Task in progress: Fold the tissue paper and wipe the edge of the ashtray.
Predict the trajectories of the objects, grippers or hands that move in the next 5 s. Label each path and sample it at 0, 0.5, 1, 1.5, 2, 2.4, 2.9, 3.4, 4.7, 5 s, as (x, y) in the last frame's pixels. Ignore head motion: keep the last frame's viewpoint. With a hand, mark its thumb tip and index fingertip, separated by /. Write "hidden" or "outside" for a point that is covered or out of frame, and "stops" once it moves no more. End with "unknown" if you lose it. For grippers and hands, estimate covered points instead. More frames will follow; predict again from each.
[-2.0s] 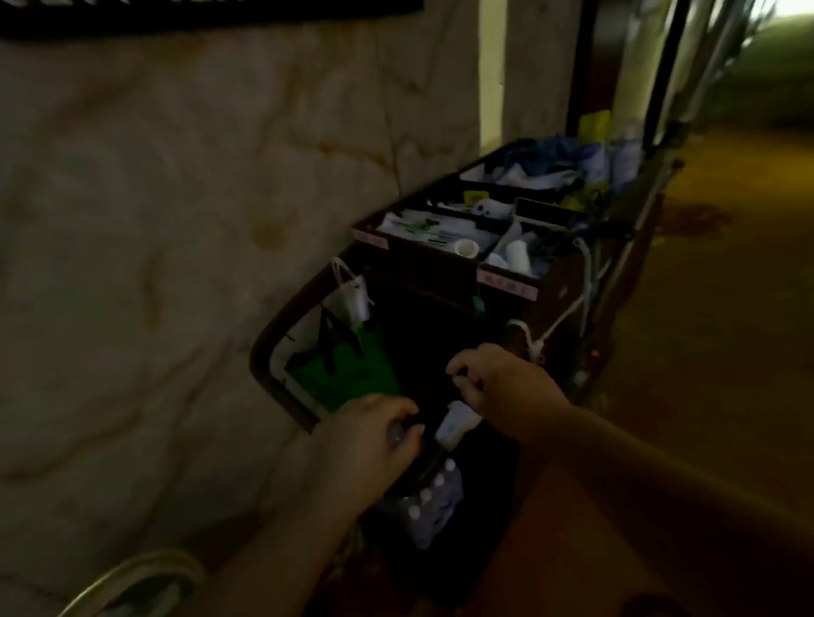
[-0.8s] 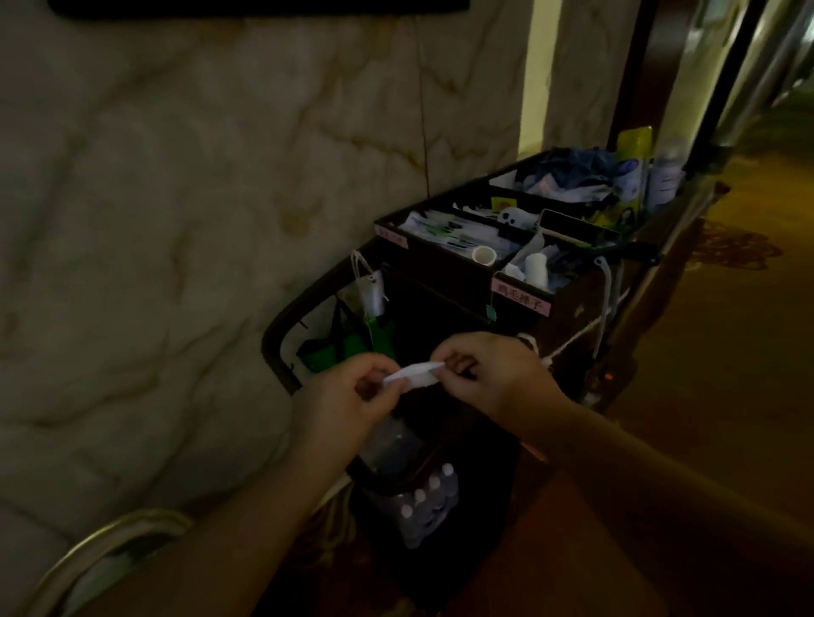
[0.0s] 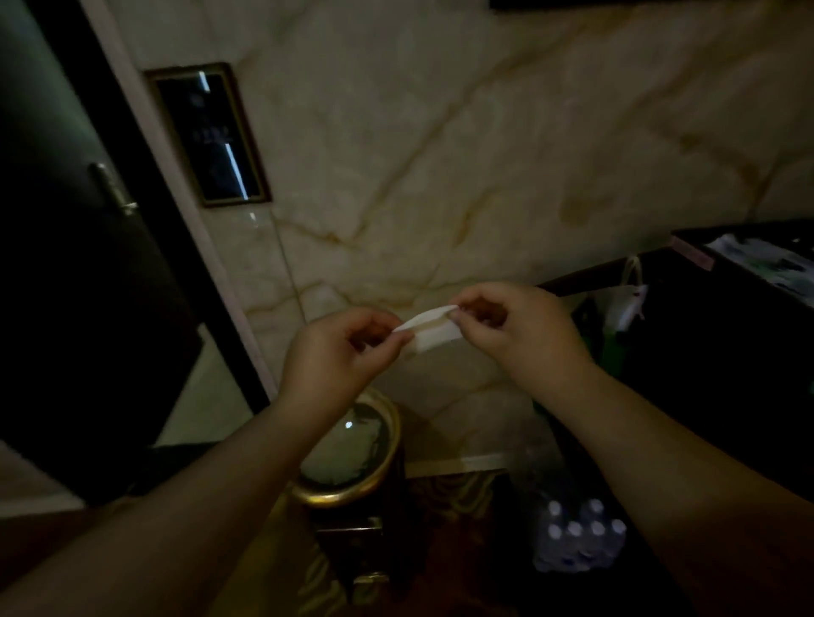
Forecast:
white tissue paper: (430, 329) (231, 366) (174, 415) (210, 441) (253, 471) (279, 495) (280, 496) (270, 493) (292, 499) (274, 497)
left hand: (409, 335)/(404, 331) (218, 376)/(223, 363) (160, 418)/(178, 399) (196, 442)/(203, 432) (246, 464)/(254, 457) (280, 475)/(285, 469) (279, 474)/(287, 467) (275, 510)/(283, 470) stops
right hand: (449, 316)/(446, 311) (262, 348)/(259, 328) (209, 394)/(205, 377) (246, 430)/(224, 422) (275, 459)/(261, 454) (292, 492)/(286, 486) (289, 502)/(295, 490) (276, 491)/(281, 483) (299, 494)/(303, 491) (282, 488)/(286, 486)

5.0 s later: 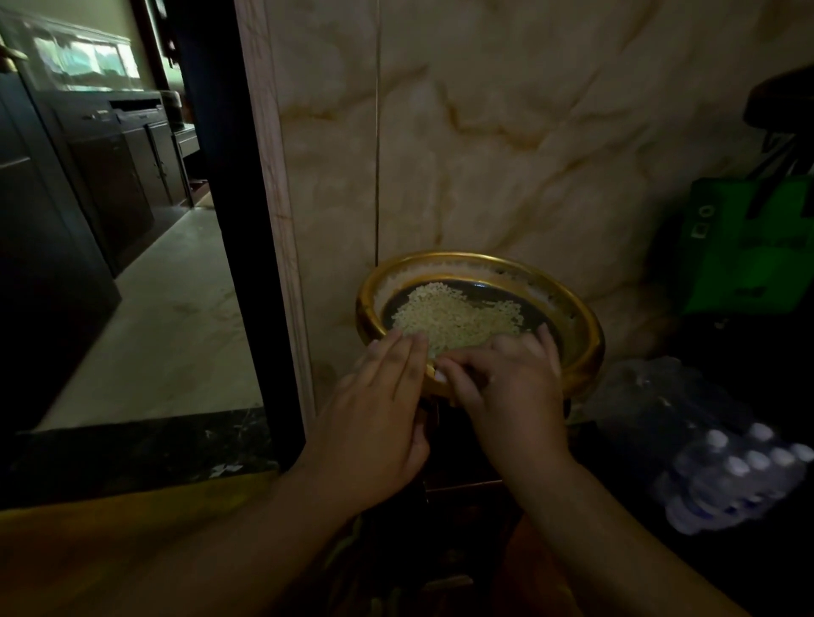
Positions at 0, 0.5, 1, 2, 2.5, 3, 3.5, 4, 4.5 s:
white tissue paper: (441, 373) (455, 372) (470, 371) hidden hidden (511, 378) (525, 378) (483, 368) (441, 359)
right hand: (445, 363)/(443, 363) (428, 368)/(430, 362) (478, 373)/(475, 370) (444, 365)/(443, 368) (435, 363)/(435, 363) (525, 376)/(512, 372) (534, 371)/(528, 370) (440, 364)/(440, 364) (449, 369)/(449, 366)

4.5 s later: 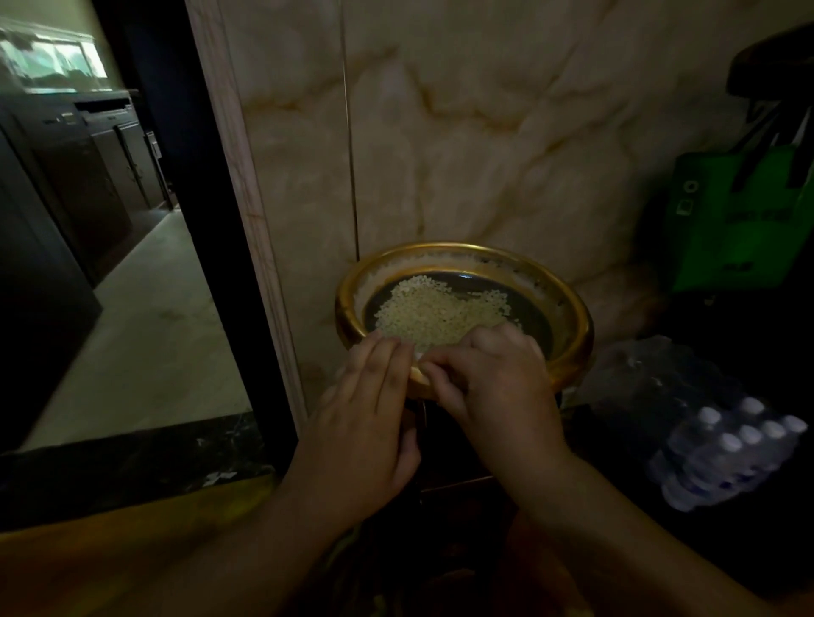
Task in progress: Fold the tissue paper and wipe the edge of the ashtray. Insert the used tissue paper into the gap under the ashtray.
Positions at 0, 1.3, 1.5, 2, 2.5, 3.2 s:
white tissue paper: (421, 359) (489, 470) (469, 451) hidden hidden hidden
left hand: (412, 432)/(402, 343) (412, 434)/(400, 346) (412, 432)/(398, 343) (412, 433)/(400, 343) (414, 434)/(399, 340) (436, 405)/(428, 312)
right hand: (430, 370)/(431, 366) (492, 455)/(484, 453) (478, 435)/(469, 435) (450, 436)/(451, 420) (454, 450)/(447, 449) (489, 376)/(483, 308)

